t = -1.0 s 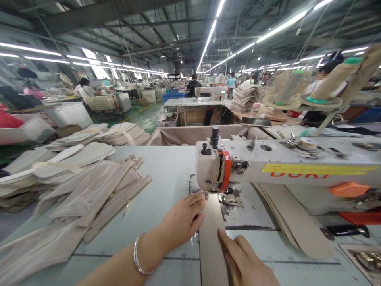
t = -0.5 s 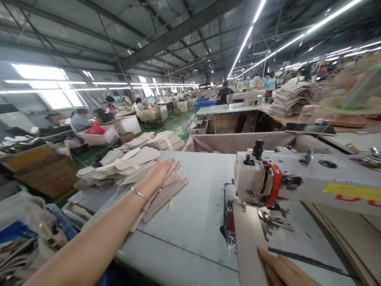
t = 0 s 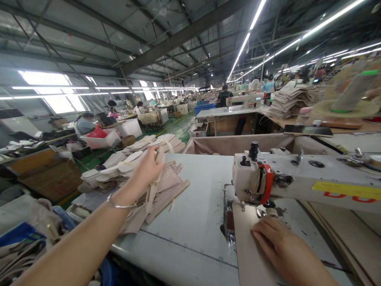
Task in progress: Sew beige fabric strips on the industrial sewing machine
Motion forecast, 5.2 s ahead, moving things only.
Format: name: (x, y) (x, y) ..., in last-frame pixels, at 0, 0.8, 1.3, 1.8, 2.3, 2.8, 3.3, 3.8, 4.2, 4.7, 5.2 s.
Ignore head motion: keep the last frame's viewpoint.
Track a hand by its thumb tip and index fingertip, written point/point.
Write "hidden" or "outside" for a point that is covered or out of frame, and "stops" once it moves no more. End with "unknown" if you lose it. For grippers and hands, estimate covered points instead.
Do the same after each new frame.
beige rounded fabric strip: (252, 250) (261, 273) (264, 268) (263, 267) (263, 266) (263, 269) (264, 271) (264, 269) (260, 261) (255, 235) (247, 214)
beige zippered fabric panel: (149, 189) (229, 253) (234, 246) (235, 244) (235, 240) (235, 245) (236, 246) (235, 243) (230, 231) (230, 215) (228, 199)
left hand: (160, 164)/(159, 150) (228, 206)/(230, 208) (240, 211)/(242, 213) (239, 208)/(241, 211) (241, 209)/(243, 213) (238, 206)/(239, 208) (242, 226)/(248, 222) (242, 248)/(252, 237) (251, 280)/(256, 270) (249, 260)/(258, 258) (242, 233)/(251, 238)
right hand: (258, 233)/(254, 236) (258, 233)/(246, 216) (258, 233)/(246, 213) (259, 233)/(246, 213) (259, 233)/(246, 211) (258, 233)/(246, 213) (258, 233)/(246, 215) stops

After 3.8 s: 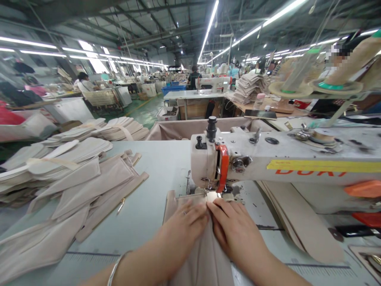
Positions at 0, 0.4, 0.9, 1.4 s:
beige rounded fabric strip: (221, 253) (218, 246) (215, 221) (208, 200)
beige zippered fabric panel: (190, 243) (187, 230) (187, 211) (187, 192)
left hand: (202, 237)/(212, 223) (209, 270)/(213, 257) (207, 253)/(216, 245) (202, 223)/(211, 225)

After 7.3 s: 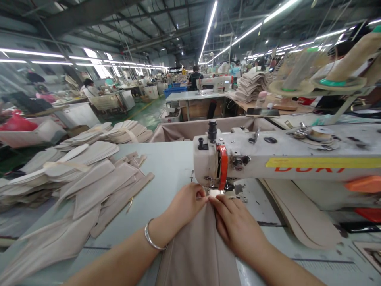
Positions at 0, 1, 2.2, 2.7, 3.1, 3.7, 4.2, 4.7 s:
beige rounded fabric strip: (224, 250) (225, 248) (223, 247) (220, 233) (216, 215) (210, 195) (208, 186) hidden
beige zippered fabric panel: (192, 246) (194, 243) (190, 233) (190, 220) (190, 206) (189, 186) (187, 174) (183, 172)
left hand: (205, 197)/(205, 199) (205, 193)/(207, 193) (209, 269)/(218, 261) (209, 262)/(220, 251) (204, 249)/(218, 238) (206, 215)/(214, 214) (204, 196)/(210, 199) (200, 192)/(208, 196)

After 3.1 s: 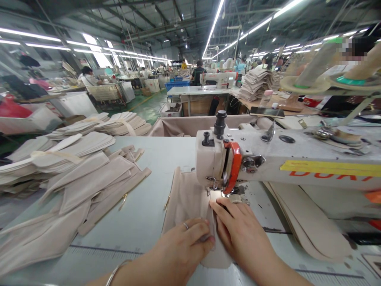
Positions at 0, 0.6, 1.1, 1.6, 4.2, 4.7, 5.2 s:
beige rounded fabric strip: (215, 218) (210, 196) (208, 187) hidden hidden hidden hidden
beige zippered fabric panel: (188, 207) (188, 186) (186, 172) (182, 170) hidden hidden hidden
beige rounded fabric strip: (308, 218) (308, 218) (308, 218) (308, 218) (213, 242) (214, 224) (214, 229)
beige zippered fabric panel: (95, 183) (95, 183) (95, 183) (95, 183) (95, 183) (88, 186) (59, 206)
left hand: (201, 255)/(217, 244) (205, 218)/(214, 217) (203, 197)/(210, 201) (200, 192)/(208, 197) (206, 218)/(214, 204) (121, 178)/(122, 175) (98, 168)/(108, 162)

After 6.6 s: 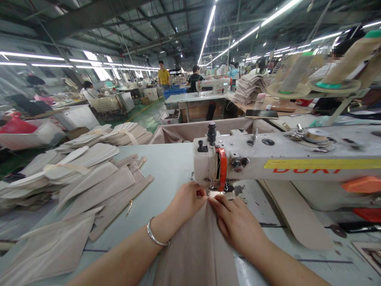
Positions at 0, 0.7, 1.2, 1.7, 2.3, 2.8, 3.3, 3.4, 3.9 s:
beige rounded fabric strip: (224, 251) (225, 249) (225, 250) (226, 249) (225, 246) (219, 219) (212, 201) (212, 197) (211, 188)
beige zippered fabric panel: (189, 248) (191, 241) (191, 242) (194, 242) (190, 227) (190, 207) (189, 191) (189, 188) (186, 174)
left hand: (205, 197)/(206, 200) (205, 195)/(208, 198) (206, 199)/(210, 200) (205, 210)/(212, 202) (216, 271)/(218, 250) (209, 255)/(219, 244) (205, 224)/(214, 223) (206, 216)/(214, 217) (204, 197)/(211, 198)

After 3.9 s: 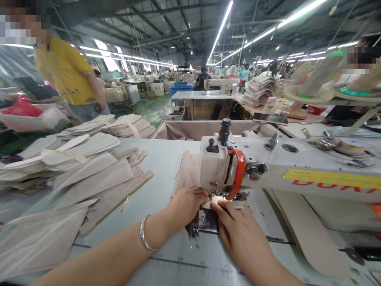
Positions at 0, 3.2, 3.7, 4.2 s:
beige rounded fabric strip: (313, 232) (214, 259) hidden hidden
beige zippered fabric panel: (96, 184) (96, 184) (88, 192) (70, 212)
left hand: (204, 200)/(212, 203) (205, 220)/(211, 205) (118, 187)/(126, 180) (94, 188)/(113, 177)
right hand: (223, 221)/(212, 204) (237, 271)/(224, 244) unknown

